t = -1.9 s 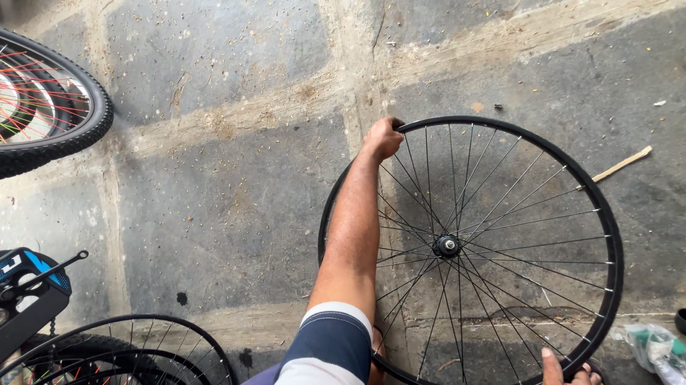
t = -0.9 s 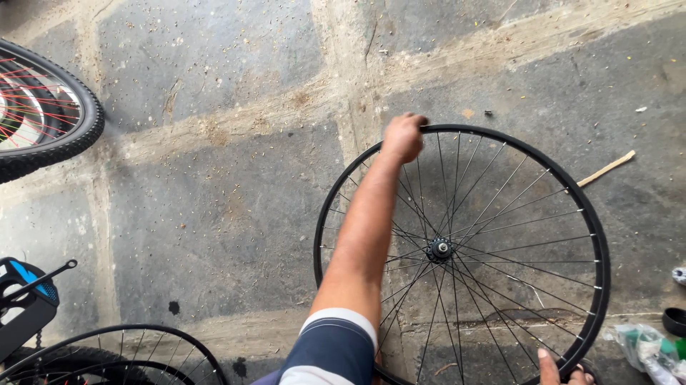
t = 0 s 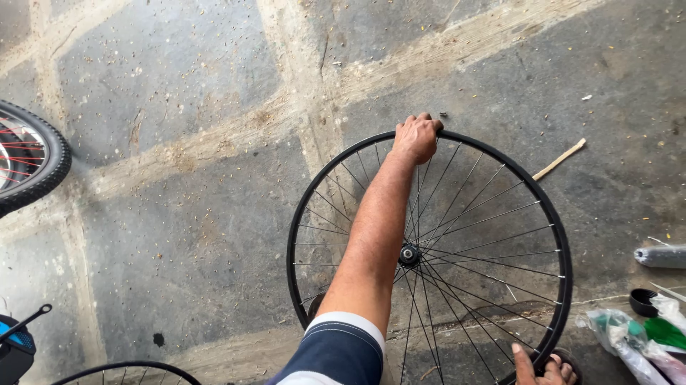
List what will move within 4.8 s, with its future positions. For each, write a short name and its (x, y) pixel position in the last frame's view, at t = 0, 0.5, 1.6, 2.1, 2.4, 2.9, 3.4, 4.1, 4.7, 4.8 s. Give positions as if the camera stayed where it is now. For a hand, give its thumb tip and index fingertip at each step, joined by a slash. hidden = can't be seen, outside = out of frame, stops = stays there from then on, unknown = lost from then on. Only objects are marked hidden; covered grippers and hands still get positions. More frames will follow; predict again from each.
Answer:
black spoked bicycle wheel without tire: (408, 256) (408, 255) (401, 236) (407, 225) (408, 229) (403, 235) (405, 234) (412, 230) stops
small dark spoke tool: hidden hidden (521, 354) (514, 327) (511, 334) (506, 355) (516, 346) (524, 350) (497, 362) (498, 362)
left hand: (425, 134)/(442, 128) (431, 133)/(449, 129) (529, 311)/(531, 306) (509, 340)/(514, 330) (508, 343)/(512, 323) (502, 340)/(496, 330) (538, 317)/(544, 305) (553, 310)/(545, 301) (424, 269)/(420, 255) (425, 271)/(424, 261)
right hand: (513, 348)/(525, 355) (514, 365)/(515, 346) (552, 346)/(543, 345) (535, 300)/(554, 324) (538, 311)/(513, 307) (541, 335)/(511, 323) (555, 333)/(525, 319) (560, 328)/(528, 314) (494, 330)/(491, 333) (496, 330)/(494, 331)

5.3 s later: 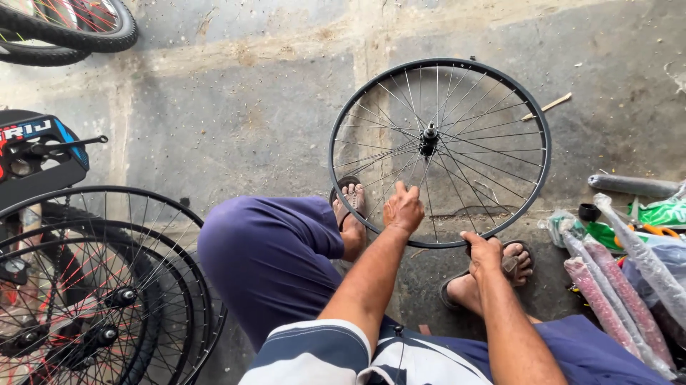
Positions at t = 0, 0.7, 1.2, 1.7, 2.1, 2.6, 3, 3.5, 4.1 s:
black spoked bicycle wheel without tire: (429, 140) (433, 143) (437, 147) (442, 149) (438, 149) (434, 148) stops
small dark spoke tool: (468, 248) (478, 254) (492, 270) (498, 274) (490, 270) (485, 263) (479, 259) (481, 259) (490, 259)
left hand: (416, 200)/(415, 198) (450, 220)/(435, 197) (481, 239)/(470, 234) (491, 241)/(481, 235) (487, 240)/(475, 234) (479, 240)/(469, 234) (475, 243)/(463, 225) (473, 240)/(458, 219) (477, 239)/(459, 218)
right hand: (462, 228)/(469, 232) (478, 233)/(474, 238) (497, 259)/(493, 255) (501, 261)/(503, 257) (487, 255)/(490, 251) (478, 252)/(484, 249) (471, 253)/(480, 249) (483, 253)/(484, 245) (494, 244)/(495, 241)

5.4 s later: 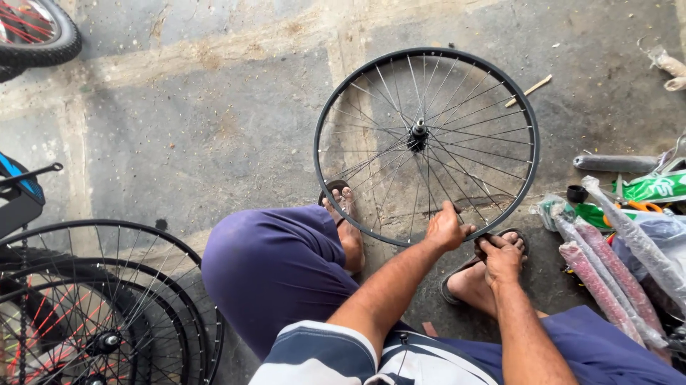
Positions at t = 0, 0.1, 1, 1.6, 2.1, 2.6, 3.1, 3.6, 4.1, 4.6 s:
left hand: (474, 228)/(454, 210) (473, 228)/(452, 209) (464, 223)/(455, 220) (471, 228)/(465, 220) (469, 227)/(462, 220) (478, 227)/(466, 211) (477, 223)/(463, 208) (474, 215)/(460, 198) (469, 227)/(474, 223) (477, 227)/(477, 222)
right hand: (480, 235)/(478, 230) (477, 233)/(476, 229) (485, 241)/(488, 234) (471, 244)/(475, 239) (469, 244)/(478, 242) (472, 236)/(474, 233) (465, 232)/(467, 226) (486, 221)/(488, 223) (464, 231)/(466, 229) (469, 234)/(470, 230)

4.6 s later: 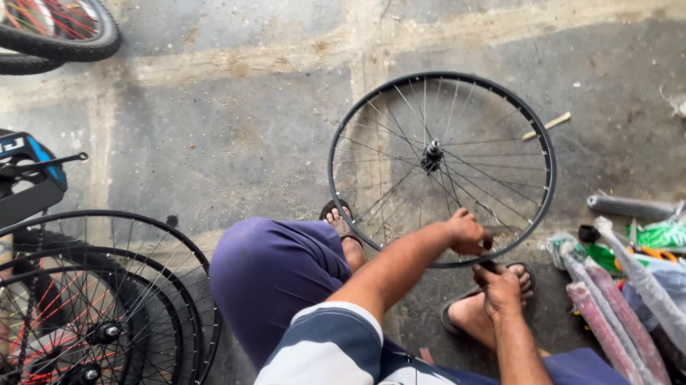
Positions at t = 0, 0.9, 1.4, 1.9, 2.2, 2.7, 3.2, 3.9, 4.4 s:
left hand: (484, 257)/(484, 253) (488, 254)/(485, 250) (460, 205)/(464, 203) (414, 197)/(416, 189) (399, 181)/(404, 172) (413, 187)/(411, 186) (417, 240)/(412, 228) (471, 236)/(455, 234) (491, 243)/(481, 239)
right hand: (475, 263)/(476, 259) (478, 265)/(480, 258) (493, 251)/(490, 253) (479, 248)/(480, 249) (478, 246)/(480, 250) (479, 252)/(482, 256) (482, 246)/(484, 247) (471, 251)/(469, 254) (496, 273)/(495, 265)

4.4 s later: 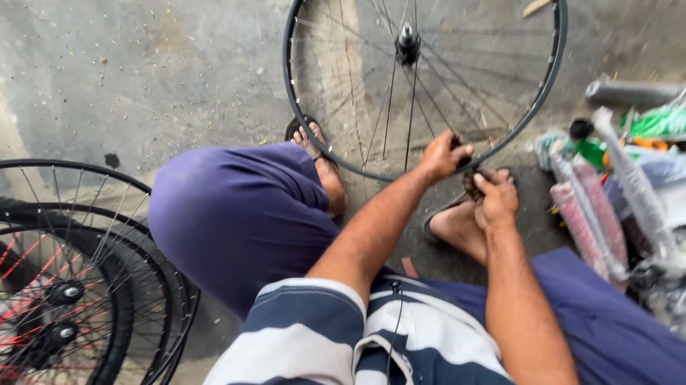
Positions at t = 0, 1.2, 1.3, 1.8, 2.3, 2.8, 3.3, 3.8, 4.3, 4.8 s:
small dark spoke tool: (473, 183) (481, 172) (481, 173) (484, 169) (478, 169) (473, 167) stops
left hand: (475, 146)/(465, 143) (472, 147)/(463, 146) (471, 147)/(462, 145) (469, 139)/(462, 134) (468, 159)/(474, 144) (462, 152)/(467, 141) (465, 152)/(470, 143) (475, 149)/(480, 142) stops
right hand: (477, 177)/(477, 168) (473, 167)/(478, 165) (472, 167)/(477, 164) (473, 165)/(478, 159) (466, 168)/(478, 163) (461, 168)/(470, 164) (472, 162)/(474, 156) (474, 155)/(477, 151) stops

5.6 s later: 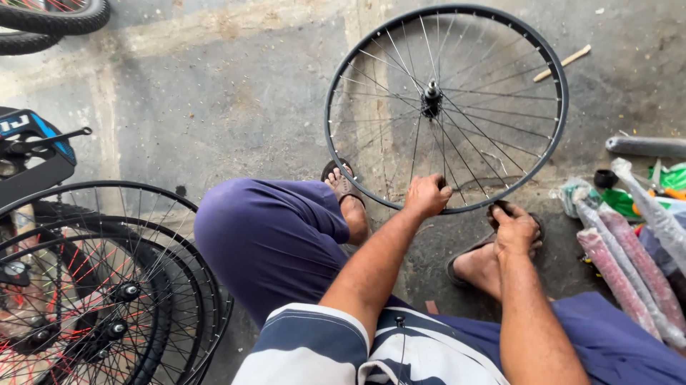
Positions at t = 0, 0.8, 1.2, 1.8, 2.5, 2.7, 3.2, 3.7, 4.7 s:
small dark spoke tool: (498, 211) (499, 223) (498, 222) (500, 221) (506, 220) (503, 219) (502, 220) (503, 227) (494, 220)
left hand: (450, 190)/(443, 187) (484, 200)/(476, 192) (482, 200)/(476, 193) (491, 201)/(483, 190) (499, 201)/(483, 185) (497, 200)/(480, 185) (492, 202)/(477, 186) (488, 204)/(475, 188) (487, 198)/(471, 181)
right hand: (494, 204)/(500, 197) (486, 217)/(499, 215) (484, 217)/(497, 215) (487, 214)/(503, 209) (492, 213)/(505, 210) (491, 214)/(505, 211) (497, 210)/(499, 208) (506, 217)/(508, 212) (493, 209)/(493, 203)

